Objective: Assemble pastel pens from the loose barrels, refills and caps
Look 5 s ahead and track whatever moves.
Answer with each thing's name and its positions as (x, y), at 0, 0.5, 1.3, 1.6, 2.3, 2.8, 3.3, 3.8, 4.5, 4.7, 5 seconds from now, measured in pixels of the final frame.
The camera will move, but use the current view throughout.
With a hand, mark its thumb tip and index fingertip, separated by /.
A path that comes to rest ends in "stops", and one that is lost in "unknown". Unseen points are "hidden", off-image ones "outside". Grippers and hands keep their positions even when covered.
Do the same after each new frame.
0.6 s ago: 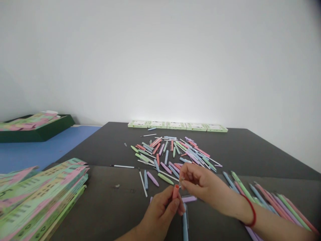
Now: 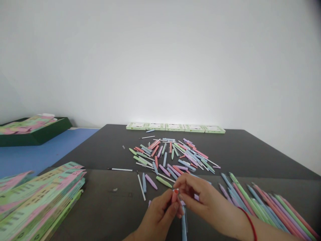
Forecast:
pink pen rear barrel: (175, 197) (174, 197) (177, 201) (177, 203) (178, 201) (179, 200) (176, 198) (167, 196) (177, 204) (173, 201) (169, 197)
pink tapered pen front barrel: (196, 188) (196, 188) hidden hidden hidden hidden hidden (193, 183) (199, 212) (200, 213) (201, 214)
blue pen barrel: (184, 224) (184, 224) (184, 224) (184, 224) (184, 224) (184, 224) (184, 224) (184, 224) (184, 224) (184, 224) (175, 225)
purple pen barrel: (189, 201) (189, 201) (189, 201) (189, 201) (189, 201) (189, 201) (189, 201) (189, 201) (189, 201) (189, 201) (184, 195)
left hand: (180, 202)/(182, 214) (179, 202)/(182, 211) (180, 203)/(183, 209) (182, 206)/(184, 208) (182, 204)/(183, 212) (182, 204)/(184, 212) (180, 202)/(182, 210) (172, 197)/(176, 211) (180, 207)/(180, 220) (175, 206)/(178, 216) (172, 200)/(175, 211)
right hand: (178, 196)/(175, 196) (181, 154)/(181, 153) (187, 186)/(187, 190) (186, 202)/(183, 203) (184, 199)/(179, 203) (193, 192)/(189, 197) (193, 190)/(186, 191) (192, 184)/(195, 189) (202, 213)/(199, 214) (196, 222)/(192, 213) (179, 226)/(175, 220)

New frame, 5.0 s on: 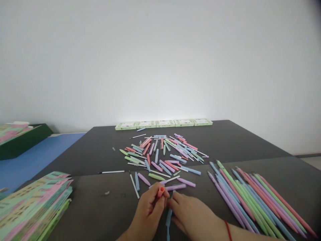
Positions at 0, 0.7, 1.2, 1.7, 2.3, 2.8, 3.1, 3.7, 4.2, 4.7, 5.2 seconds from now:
pink pen rear barrel: (160, 192) (179, 213) (177, 212) (161, 189) (157, 189) (158, 192) stops
white pen refill with dark tip: hidden hidden hidden (182, 204) (173, 197) (171, 207) (171, 207) (171, 207) (170, 203) (171, 202) (169, 197)
white pen refill with spring: hidden hidden hidden hidden hidden hidden hidden hidden (170, 163) (156, 170) (159, 179)
blue pen barrel: (169, 217) (148, 189) stops
purple pen barrel: (176, 187) (171, 175) stops
left hand: (164, 195)/(167, 204) (181, 218)/(182, 222) (178, 213)/(183, 216) (166, 195)/(169, 192) (168, 191)/(166, 192) (170, 193)/(166, 197) (170, 194)/(168, 197) (171, 194)/(169, 197) (170, 193)/(167, 196) (173, 195)/(167, 199) (171, 193)/(171, 187)
right hand: (174, 217)/(170, 212) (191, 158)/(189, 159) (178, 163)/(179, 160) (185, 204)/(183, 212) (182, 205)/(185, 210) (170, 184)/(168, 188) (146, 169)/(146, 168) (146, 171)/(147, 167) (167, 147)/(169, 151) (158, 160)/(159, 162) (161, 170)/(161, 172)

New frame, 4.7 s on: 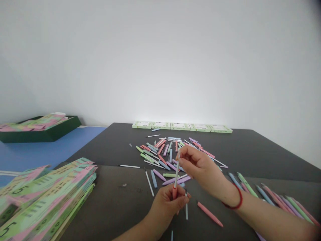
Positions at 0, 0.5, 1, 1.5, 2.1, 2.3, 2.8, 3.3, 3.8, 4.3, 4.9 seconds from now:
pink pen rear barrel: (175, 194) (175, 194) (176, 197) (178, 205) (180, 206) (180, 205) (180, 205) (180, 205) hidden hidden hidden
pink tapered pen front barrel: (210, 214) (210, 214) (210, 214) (210, 214) hidden hidden hidden hidden hidden (215, 210) (215, 205)
white pen refill with dark tip: (187, 206) (185, 200) (189, 198) stops
white pen refill with spring: (177, 170) (178, 180) (182, 186) (195, 211) (194, 219) (194, 220) (192, 217) (193, 211) (194, 197) (189, 192) (190, 200)
left hand: (190, 199)/(183, 202) (188, 196)/(187, 191) (182, 197)/(182, 176) (184, 210)/(186, 183) (184, 209)/(186, 183) (184, 208)/(187, 183) (185, 206)/(187, 183) (184, 208)/(187, 194) (184, 199)/(183, 206) (177, 193)/(176, 199) (180, 199)/(180, 204)
right hand: (178, 160)/(180, 163) (180, 171)/(180, 174) (186, 183)/(185, 186) (207, 213)/(206, 222) (204, 229)/(205, 240) (201, 222)/(204, 240) (209, 225)/(211, 237) (209, 219)/(207, 225) (202, 195)/(202, 199) (218, 210)/(220, 216) (217, 207)/(215, 209)

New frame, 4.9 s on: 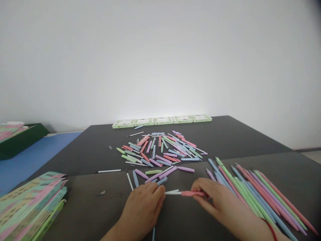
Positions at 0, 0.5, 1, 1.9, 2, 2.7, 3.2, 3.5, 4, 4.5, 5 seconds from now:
pink pen rear barrel: hidden (170, 202) (172, 205) (170, 203) (170, 203) hidden hidden hidden hidden (165, 200) (162, 206)
pink tapered pen front barrel: (194, 193) (184, 201) (184, 205) (186, 203) (185, 204) (189, 197) (220, 172) (221, 174) (211, 205) (208, 199) (205, 192)
white pen refill with spring: (173, 193) hidden hidden hidden hidden (172, 199) (178, 192) (179, 194) (178, 191) (194, 183) (194, 189)
left hand: (162, 195)/(163, 200) (169, 208)/(172, 206) (171, 209)/(170, 209) (167, 206)/(170, 208) (168, 206)/(170, 207) (167, 201)/(170, 203) (167, 197)/(167, 208) (167, 199)/(167, 209) (167, 198)/(169, 204) (167, 204)/(175, 202) (168, 196)/(173, 190)
right hand: (196, 195)/(194, 197) (182, 202)/(183, 207) (180, 204)/(182, 211) (183, 205)/(186, 212) (182, 204)/(189, 216) (190, 197)/(190, 202) (217, 167)/(222, 173) (217, 170)/(222, 175) (197, 183)/(195, 191) (194, 184)/(189, 185) (192, 188)/(191, 195)

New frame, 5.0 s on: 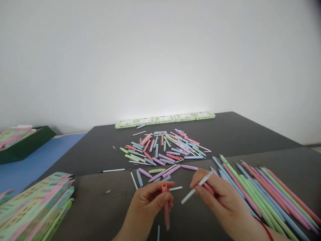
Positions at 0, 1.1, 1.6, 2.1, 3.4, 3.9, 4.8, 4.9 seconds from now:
pink pen rear barrel: (166, 204) (176, 208) (176, 209) (176, 207) hidden hidden (170, 195) (172, 195)
pink tapered pen front barrel: (209, 189) (222, 207) (208, 209) (197, 211) (198, 182) (195, 181) (183, 192) (184, 193)
white pen refill with spring: (197, 187) (208, 203) (199, 216) (186, 212) (179, 191) (179, 190) hidden hidden
left hand: (172, 194)/(176, 188) (180, 210)/(188, 204) (180, 211)/(185, 208) (181, 211)/(184, 211) (172, 194)/(174, 203) (173, 194)/(174, 204) (171, 197)/(172, 198) (172, 200)/(172, 201)
right hand: (196, 186)/(194, 193) (205, 207)/(197, 209) (193, 217)/(184, 221) (183, 217)/(176, 208) (204, 165)/(200, 177) (203, 165)/(198, 175) (180, 192)/(177, 194) (179, 195)/(177, 199)

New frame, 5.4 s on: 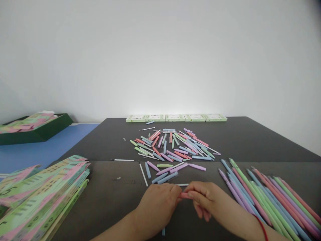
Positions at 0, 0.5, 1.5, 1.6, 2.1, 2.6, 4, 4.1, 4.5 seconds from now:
pink pen rear barrel: (180, 195) (180, 194) (180, 196) (181, 198) (180, 196) (164, 165) (170, 168) (171, 167) (168, 170)
pink tapered pen front barrel: (191, 196) (193, 195) (191, 199) (191, 202) (189, 200) (178, 192) (184, 204) (187, 210) (183, 198)
left hand: (179, 198)/(178, 200) (177, 197)/(177, 199) (181, 199)/(185, 193) (181, 199)/(186, 193) (177, 195)/(186, 182) (165, 157)/(178, 170) (166, 157)/(164, 185) (163, 154)/(165, 184) (164, 159)/(164, 184)
right hand: (188, 196)/(188, 202) (190, 197)/(194, 202) (185, 198)/(192, 204) (185, 193)/(191, 208) (183, 197)/(184, 206) (180, 194)/(175, 202) (182, 202)/(183, 215) (185, 198)/(184, 214) (180, 201)/(180, 202)

